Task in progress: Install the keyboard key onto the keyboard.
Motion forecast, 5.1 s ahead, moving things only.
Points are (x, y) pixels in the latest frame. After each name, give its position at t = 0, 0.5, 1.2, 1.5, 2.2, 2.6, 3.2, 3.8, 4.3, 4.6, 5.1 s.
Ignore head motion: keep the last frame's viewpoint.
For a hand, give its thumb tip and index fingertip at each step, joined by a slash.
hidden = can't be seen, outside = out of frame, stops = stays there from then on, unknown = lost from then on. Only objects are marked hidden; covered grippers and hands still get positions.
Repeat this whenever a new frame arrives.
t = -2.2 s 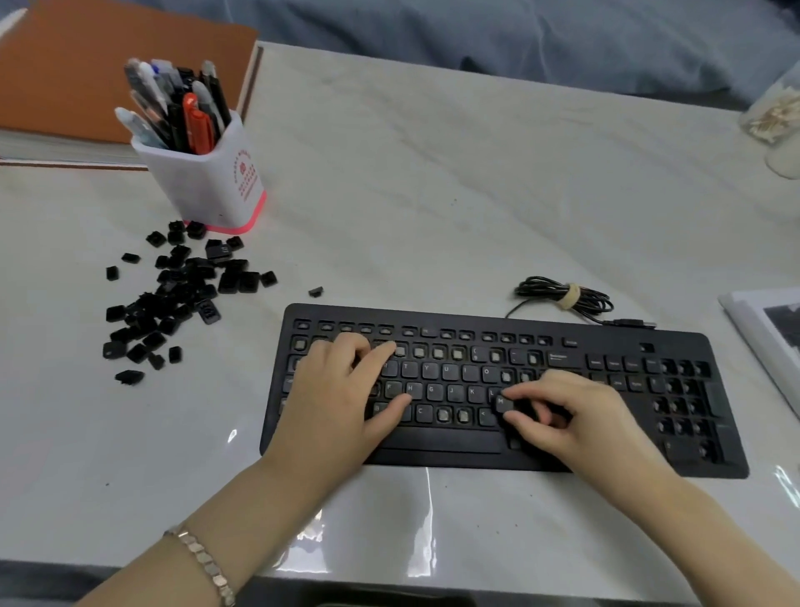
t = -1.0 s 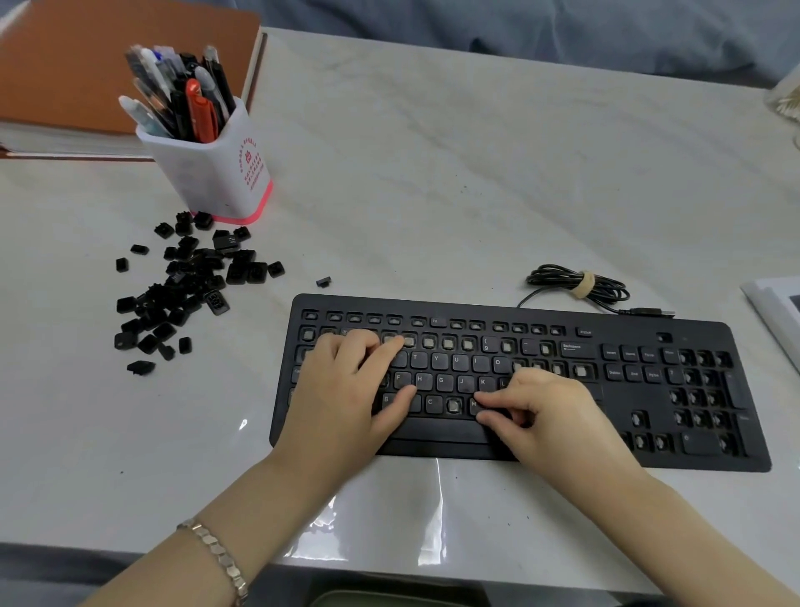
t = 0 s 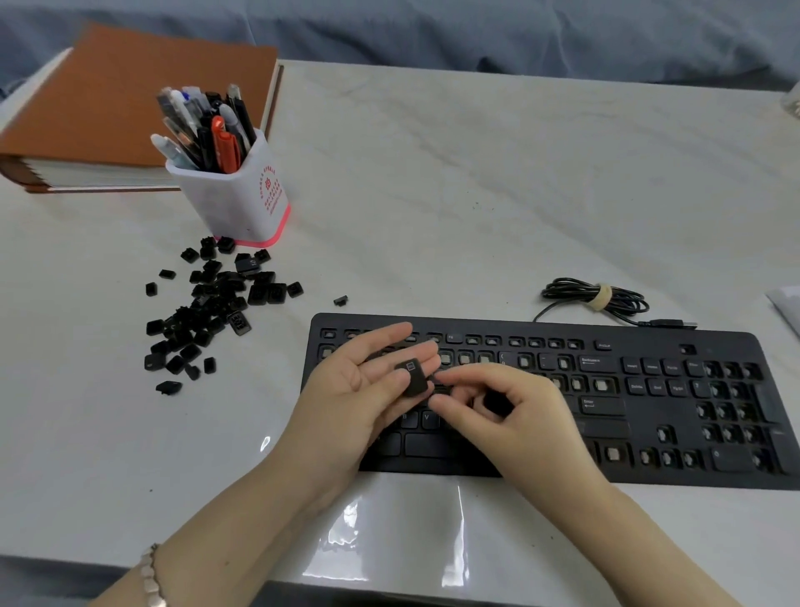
wide black keycap: (411, 377) (504, 387) (625, 416) (588, 451) (585, 457) (587, 454) (587, 454) hidden hidden hidden hidden
black square keycap: hidden hidden hidden hidden hidden (675, 402) (644, 386) (588, 390) (513, 390) (496, 390) (517, 370)
left hand: (409, 368)/(420, 325) (451, 394)/(473, 347) (539, 388)/(553, 380) (544, 430)/(520, 361) (579, 436)/(522, 362) (589, 438)/(538, 354) (584, 429)/(557, 372) (603, 405)/(603, 358) (499, 412)/(509, 383) (480, 409)/(491, 380) (417, 365)/(400, 326)
right hand: (425, 401)/(426, 387) (508, 381)/(492, 373) (614, 437)/(621, 416) (589, 470)/(578, 439) (580, 471)/(582, 454) (662, 410)/(640, 377) (648, 368)/(627, 368) (593, 373)/(580, 390) (507, 412)/(512, 383) (492, 408)/(494, 384) (509, 385)/(512, 368)

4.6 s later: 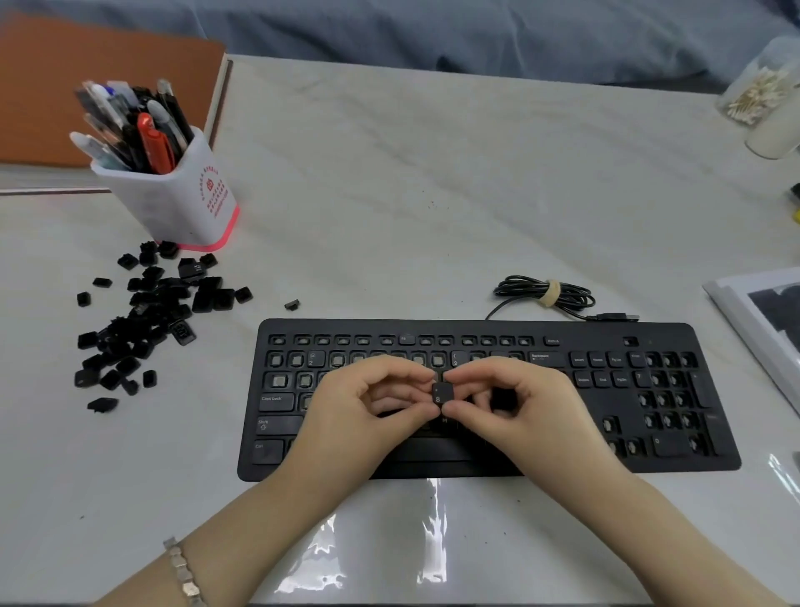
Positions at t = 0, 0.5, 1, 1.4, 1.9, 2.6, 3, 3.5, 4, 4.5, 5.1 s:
black square keycap: (442, 392) (467, 370) (438, 357) (441, 357) hidden hidden (437, 358) (437, 358) (437, 358) (437, 358) hidden
black arrow keycap: hidden hidden hidden hidden hidden (450, 360) (446, 368) (437, 367) (419, 369) (476, 376) (675, 434)
left hand: (430, 411)/(437, 382) (368, 369)/(353, 329) (376, 374)/(355, 327) (373, 373)/(343, 324) (362, 380)/(295, 317) (353, 378)/(302, 321) (352, 380)/(296, 308) (352, 381)/(297, 310) (353, 380)/(297, 316) (345, 379)/(305, 332) (534, 417)/(527, 372)
right hand: (440, 410)/(439, 386) (461, 384)/(460, 368) (431, 361)/(426, 343) (433, 356)/(429, 340) (446, 372)/(453, 373) (455, 370)/(428, 345) (451, 351)/(435, 364) (429, 385)/(426, 355) (410, 399)/(417, 371) (470, 394)/(467, 366) (650, 445)/(669, 430)

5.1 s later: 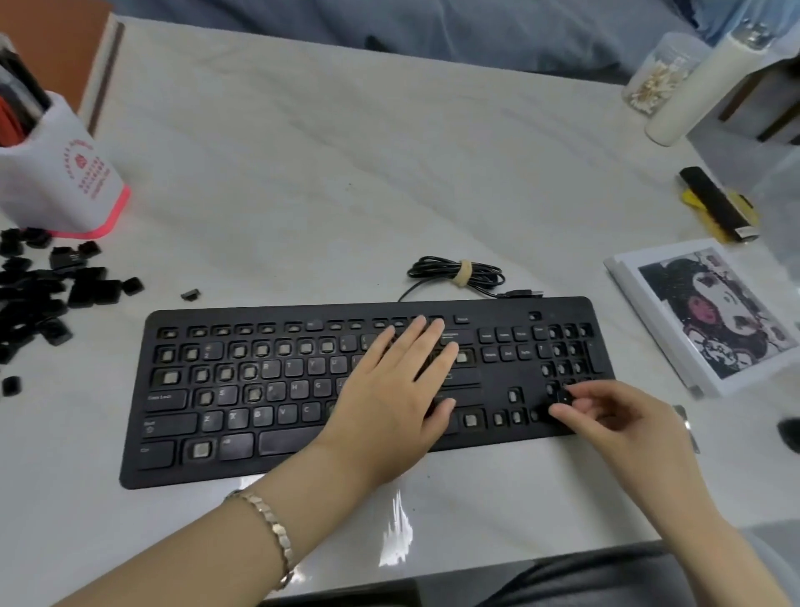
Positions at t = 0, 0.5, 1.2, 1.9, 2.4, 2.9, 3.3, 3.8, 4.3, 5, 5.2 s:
black arrow keycap: (562, 398) (523, 413) (520, 414) (520, 418) (528, 418) (538, 419) hidden hidden hidden hidden hidden
small black function keycap: (11, 386) (11, 386) (11, 386) (11, 386) (11, 386) (11, 386) (11, 386) (11, 386) (25, 364) (210, 346) (249, 362)
small black function keycap: outside outside outside outside outside outside outside outside outside (125, 359) (163, 361)
left hand: (442, 393)/(439, 350) (444, 392)/(441, 345) (444, 392)/(439, 346) (445, 392)/(439, 346) (447, 392)/(441, 346) (323, 385)/(337, 353) (41, 415)/(25, 379) outside outside (159, 373)/(128, 325) (194, 374)/(169, 327)
right hand: (547, 410)/(561, 395) (510, 433)/(520, 412) (510, 430)/(518, 413) (510, 427)/(516, 415) (520, 426)/(518, 411) (380, 370)/(395, 396) (173, 377)/(193, 394) outside (5, 374)/(2, 367) (217, 355)/(203, 331) (251, 360)/(227, 349)

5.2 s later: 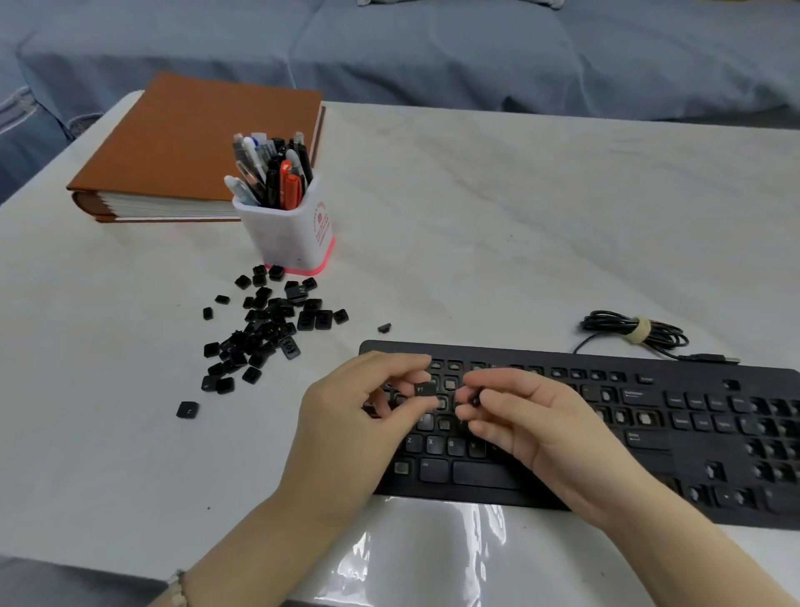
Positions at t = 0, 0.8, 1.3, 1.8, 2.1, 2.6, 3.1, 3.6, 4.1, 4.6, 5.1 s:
small black function keycap: (476, 398) hidden hidden hidden hidden hidden hidden hidden hidden (569, 360) (574, 368)
small black function keycap: (425, 389) (527, 402) (518, 368) (517, 367) (518, 367) (517, 366) (520, 366) (523, 366) stops
left hand: (434, 402)/(442, 363) (483, 394)/(501, 372) (483, 383)/(467, 345) stops
right hand: (476, 396)/(458, 384) (517, 414)/(518, 401) (514, 368)/(512, 361) (516, 363)/(511, 358) (515, 358)/(511, 359) (511, 359)/(510, 356) (523, 374)/(523, 372) (521, 387)/(523, 386) (565, 361)/(554, 347) (602, 373)/(543, 358) (571, 384)/(551, 355)

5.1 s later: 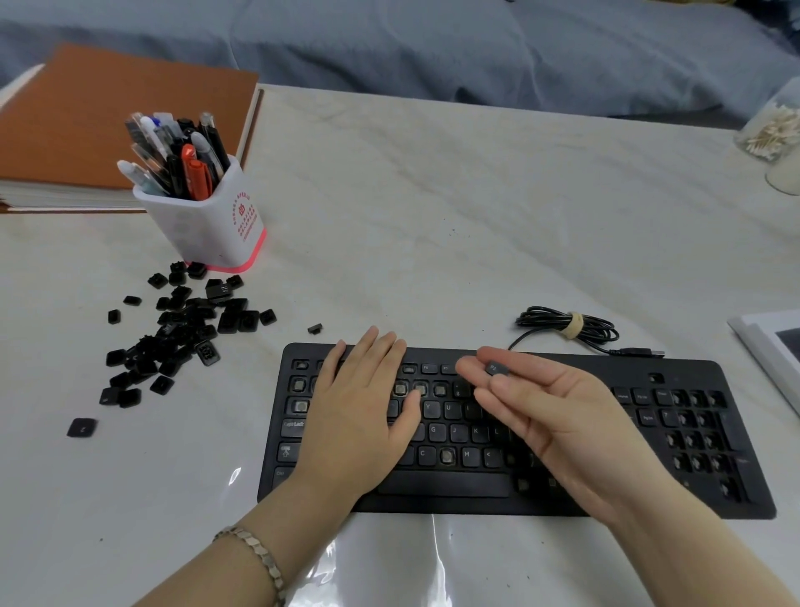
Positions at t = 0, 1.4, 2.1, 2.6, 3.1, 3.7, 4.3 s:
small black function keycap: (496, 369) (345, 363) stops
small black function keycap: (315, 328) (315, 328) (315, 328) (315, 328) (315, 328) (325, 301) (331, 331)
left hand: (412, 387)/(400, 347) (300, 388)/(295, 348) (322, 354)/(294, 331) (347, 344)/(319, 332) (300, 316)/(306, 307) (336, 308)/(328, 301) (348, 344)/(341, 325)
right hand: (491, 387)/(474, 357) (341, 364)/(339, 352) (342, 368)/(338, 359) (413, 351)/(411, 344) (426, 346)/(421, 356) stops

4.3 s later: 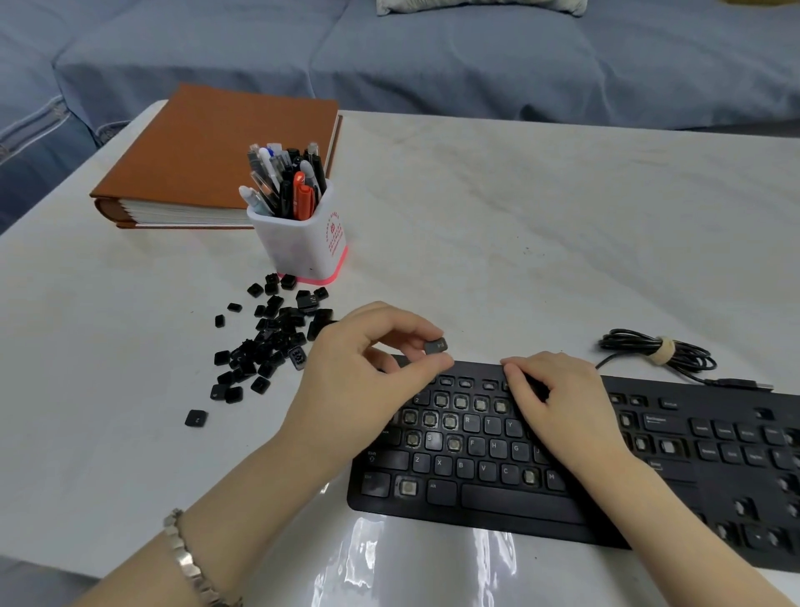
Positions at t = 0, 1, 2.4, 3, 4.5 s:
small black function keycap: (435, 345) hidden (473, 380) hidden (464, 381)
left hand: (447, 358)/(449, 341) (411, 390)/(403, 386) (435, 387)/(433, 349) (373, 347)/(380, 329) (333, 307)/(348, 295)
right hand: (511, 363)/(500, 372) (503, 368)/(497, 356) (464, 381)/(462, 376) (468, 384)/(476, 400) (480, 352)/(460, 356)

